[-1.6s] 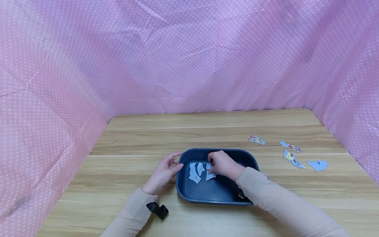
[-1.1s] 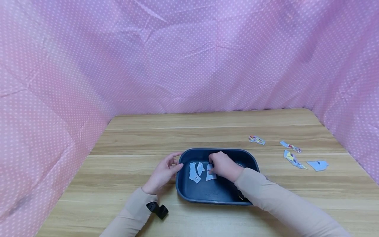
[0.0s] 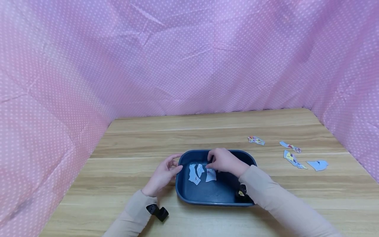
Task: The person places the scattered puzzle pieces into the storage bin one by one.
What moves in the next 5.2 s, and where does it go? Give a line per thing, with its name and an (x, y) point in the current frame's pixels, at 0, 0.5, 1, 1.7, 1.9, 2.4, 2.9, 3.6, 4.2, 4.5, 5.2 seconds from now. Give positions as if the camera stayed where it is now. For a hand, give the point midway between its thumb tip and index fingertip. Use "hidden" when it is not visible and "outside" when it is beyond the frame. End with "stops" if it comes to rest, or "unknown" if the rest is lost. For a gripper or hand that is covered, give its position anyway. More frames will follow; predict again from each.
red and yellow patterned puzzle piece: (256, 140) (256, 140) (256, 140) (256, 140) (256, 140) (254, 139) (253, 140) (254, 142) (257, 144) (260, 147) (260, 148)
right hand: (206, 166) (208, 156) (225, 141) (246, 133) (251, 135) (252, 138) (250, 141) (253, 143) (257, 144) stops

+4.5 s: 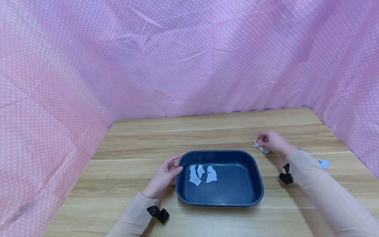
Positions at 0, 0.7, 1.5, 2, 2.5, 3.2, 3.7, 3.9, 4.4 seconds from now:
red and yellow patterned puzzle piece: (261, 147) (261, 148) (258, 148) (256, 141) (247, 137) (234, 139) (225, 141) (222, 143) (216, 148)
right hand: (259, 144) (258, 145) (257, 144) (256, 138) (247, 134) (233, 135) (224, 137) (220, 139) (214, 145)

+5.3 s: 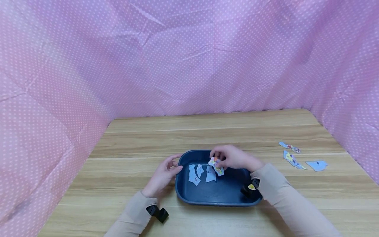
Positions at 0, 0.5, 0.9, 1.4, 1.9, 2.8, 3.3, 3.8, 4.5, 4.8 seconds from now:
red and yellow patterned puzzle piece: (216, 165) (223, 174) stops
right hand: (212, 164) (219, 174) (220, 172) (220, 173) (220, 173) (219, 172) (215, 165) (220, 154) (257, 141) (278, 141)

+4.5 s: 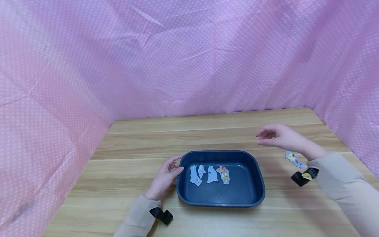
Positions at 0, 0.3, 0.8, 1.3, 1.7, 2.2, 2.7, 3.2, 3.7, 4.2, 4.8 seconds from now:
white puzzle piece with dark mark: (321, 165) (321, 165) (321, 165) (321, 165) (321, 165) (320, 165) (320, 165) (325, 167) (311, 169) (291, 167) (267, 159)
right hand: (258, 141) (280, 141) (306, 156) (317, 162) (320, 165) (318, 166) (318, 168) (321, 165) (307, 165) (285, 163) (263, 153)

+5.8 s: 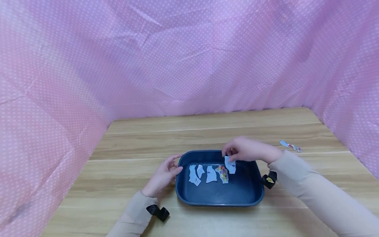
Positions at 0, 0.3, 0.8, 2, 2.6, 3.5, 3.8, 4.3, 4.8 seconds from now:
white puzzle piece with dark mark: (230, 165) (232, 169) (235, 172) stops
right hand: (225, 161) (226, 166) (230, 170) (232, 173) (232, 172) (252, 152) (268, 152) (287, 154) (293, 156)

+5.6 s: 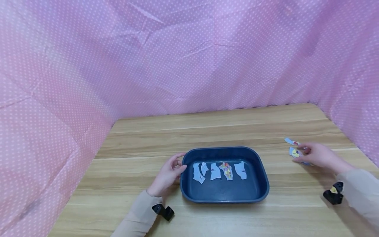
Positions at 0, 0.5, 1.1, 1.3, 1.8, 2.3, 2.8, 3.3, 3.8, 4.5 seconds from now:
long yellow and purple puzzle piece: (297, 155) (298, 155) (297, 154) (296, 154) (298, 155) (297, 158) (286, 160) (277, 148) (249, 144) (218, 140)
right hand: (297, 155) (296, 155) (296, 156) (296, 157) (298, 157) (293, 154) (281, 155) (274, 142) (246, 137) (216, 133)

